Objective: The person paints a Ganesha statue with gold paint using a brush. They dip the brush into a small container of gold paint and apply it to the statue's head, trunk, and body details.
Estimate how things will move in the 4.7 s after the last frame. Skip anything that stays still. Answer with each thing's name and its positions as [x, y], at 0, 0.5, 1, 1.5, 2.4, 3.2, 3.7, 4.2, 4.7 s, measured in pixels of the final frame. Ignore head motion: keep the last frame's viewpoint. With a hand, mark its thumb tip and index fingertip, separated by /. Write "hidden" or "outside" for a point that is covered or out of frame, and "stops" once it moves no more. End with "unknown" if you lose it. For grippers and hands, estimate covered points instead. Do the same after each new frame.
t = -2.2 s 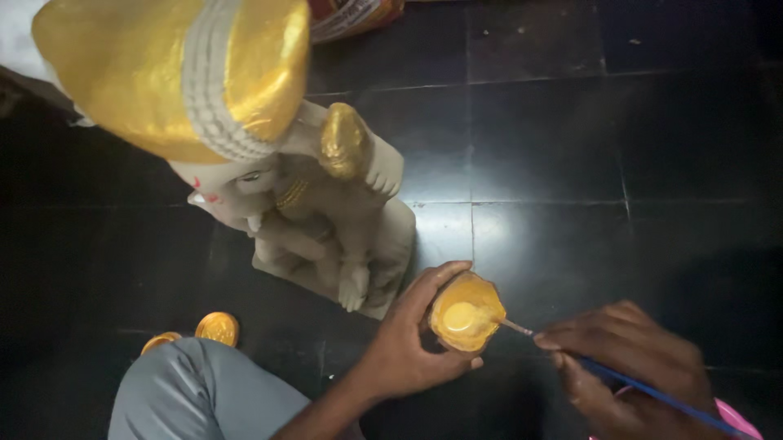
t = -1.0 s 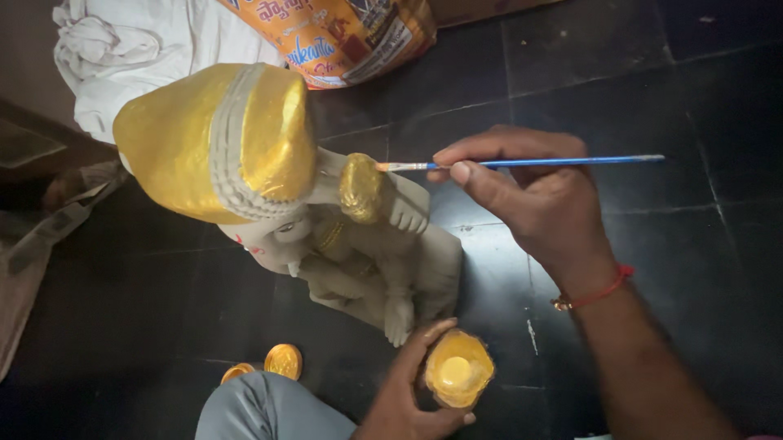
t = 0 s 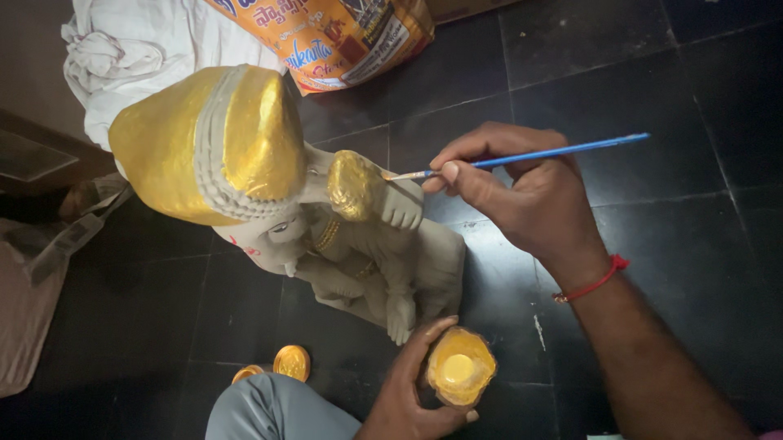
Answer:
blue-handled paintbrush: [516, 158] [513, 197] [512, 210] [513, 217] [529, 187] [526, 213] [541, 219] [512, 205] [488, 210]
right hand: [448, 169]/[441, 167] [439, 198]/[428, 196] [433, 217]/[424, 217] [443, 227]/[426, 227] [450, 178]/[436, 178] [455, 203]/[437, 198] [460, 205]/[445, 200] [441, 201]/[422, 190] [420, 203]/[404, 186]

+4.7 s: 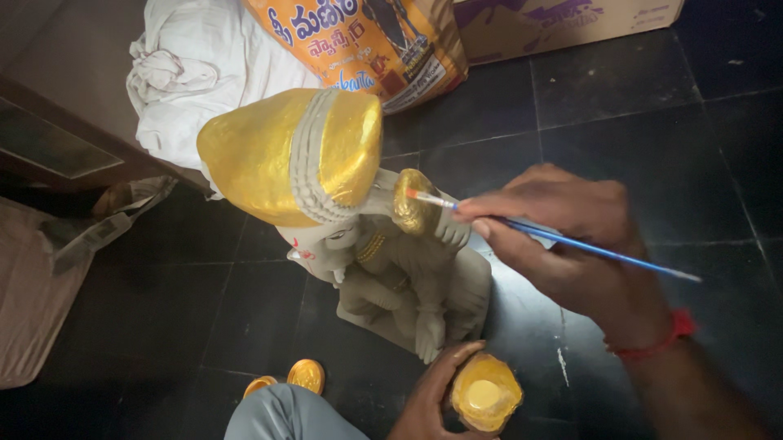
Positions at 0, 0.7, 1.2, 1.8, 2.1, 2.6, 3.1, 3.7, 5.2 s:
blue-handled paintbrush: [551, 236] [553, 206] [562, 250] [502, 300] [536, 302] [510, 423] outside outside [490, 266]
small cup of gold paint: [485, 392] [483, 392] [481, 390] [426, 373] [417, 370] [409, 372] [395, 384] [388, 380] [393, 368]
left hand: outside/[475, 348] [491, 438]/[475, 347] [486, 428]/[472, 345] [443, 416]/[423, 327] [434, 410]/[414, 322] [427, 407]/[398, 326] [405, 418]/[389, 336] [403, 412]/[381, 332] [401, 407]/[389, 322]
right hand: [487, 225]/[475, 209] [491, 205]/[480, 191] [494, 234]/[478, 223] [461, 261]/[450, 247] [490, 255]/[481, 239] [476, 367]/[472, 349] [423, 435]/[420, 413] [429, 410]/[428, 400] [487, 237]/[476, 234]

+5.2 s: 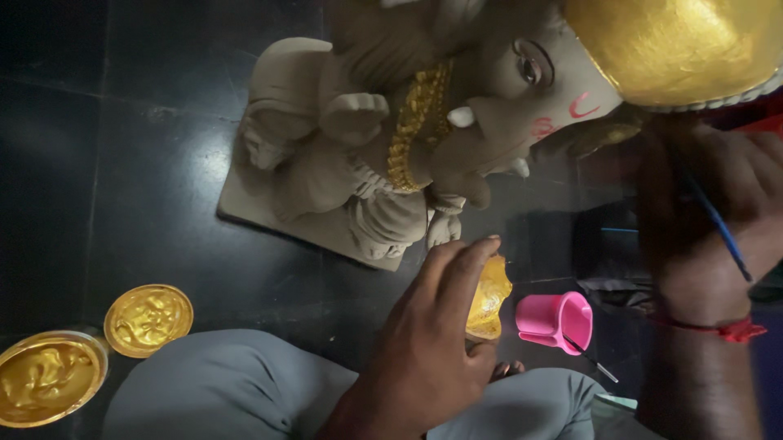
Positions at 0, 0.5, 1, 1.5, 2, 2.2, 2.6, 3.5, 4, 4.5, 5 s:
blue-handled paintbrush: [700, 198] [696, 228] [716, 223] [699, 227] [693, 248] [693, 243] [713, 241] [647, 239] [641, 247] [629, 235] [634, 232]
right hand: [665, 167]/[665, 162] [660, 207]/[657, 190] [672, 186]/[663, 175] [661, 194]/[655, 183] [655, 211]/[655, 187] [652, 209]/[658, 192] [671, 214]/[681, 192] [640, 213]/[634, 197] [625, 209]/[622, 204] [621, 202]/[615, 191] [623, 193]/[612, 185]

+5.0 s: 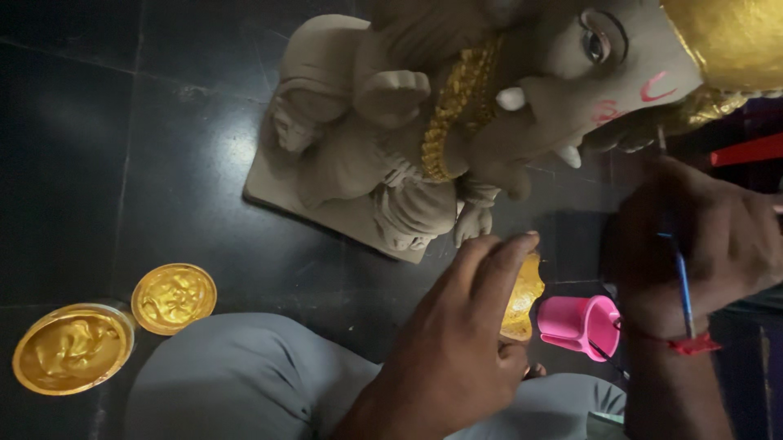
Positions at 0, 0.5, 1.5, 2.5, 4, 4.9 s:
blue-handled paintbrush: [674, 232] [682, 249] [605, 301] [604, 238] [595, 249] [613, 241]
small cup of gold paint: [520, 298] [520, 299] [519, 313] [521, 320] stops
left hand: [522, 346]/[528, 235] [519, 340]/[528, 233] [514, 355]/[528, 248] [517, 366]/[525, 254] [504, 369]/[520, 254] [504, 371]/[526, 257]
right hand: [665, 191]/[653, 182] [653, 196]/[661, 200] [630, 323]/[632, 268] [638, 214]/[645, 204] [625, 226]/[626, 217] [643, 227]/[638, 223]

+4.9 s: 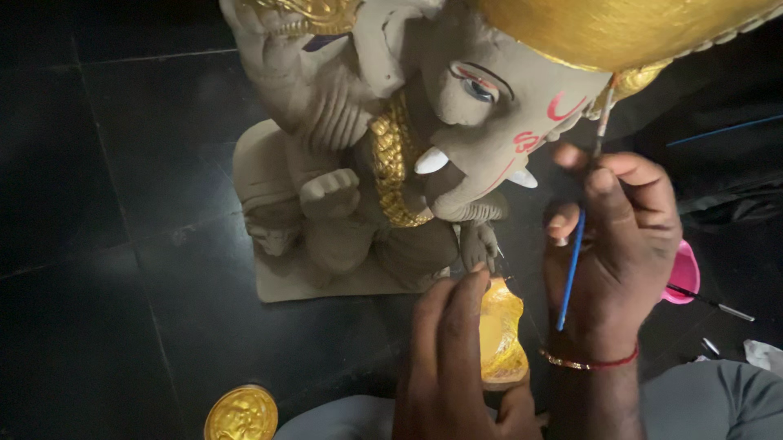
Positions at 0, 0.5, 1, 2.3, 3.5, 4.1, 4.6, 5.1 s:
blue-handled paintbrush: [585, 203] [570, 208] [585, 210] [587, 212] [589, 213] [730, 407] [672, 395] [732, 370]
small cup of gold paint: [499, 332] [501, 333] [499, 331] [502, 330] [498, 330] [512, 350] [520, 359] [504, 350]
left hand: [512, 383]/[481, 267] [515, 374]/[481, 267] [516, 375]/[479, 267] [511, 371]/[480, 265] [506, 369]/[475, 266] [530, 386]/[502, 282] [533, 399]/[516, 292] [523, 392]/[494, 285]
right hand: [610, 177]/[605, 173] [593, 167]/[589, 164] [604, 182]/[601, 180] [602, 186]/[599, 183] [602, 192]/[597, 187] [707, 422]/[698, 385] [593, 392]/[571, 365] [668, 335]/[645, 313]

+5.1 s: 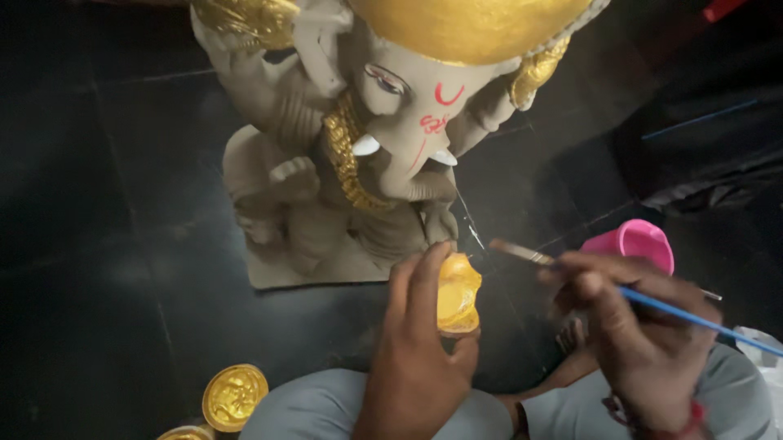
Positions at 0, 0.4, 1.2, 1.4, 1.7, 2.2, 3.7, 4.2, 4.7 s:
blue-handled paintbrush: [636, 297] [574, 233] [548, 169] [543, 170] [542, 182] [573, 182] [577, 174] [575, 188] [555, 189]
small cup of gold paint: [455, 296] [448, 287] [446, 276] [449, 278] [450, 282] stops
left hand: [474, 333]/[444, 240] [466, 321]/[432, 232] [461, 313]/[432, 223] [463, 317]/[433, 225] [460, 317]/[434, 229] stops
right hand: [586, 272]/[571, 259] [559, 192]/[564, 182] [531, 134]/[538, 128] [532, 137]/[529, 129] [535, 143]/[525, 135] [556, 143]/[561, 141] [561, 147]/[571, 136] [560, 163]/[571, 149] [541, 169]/[550, 147]

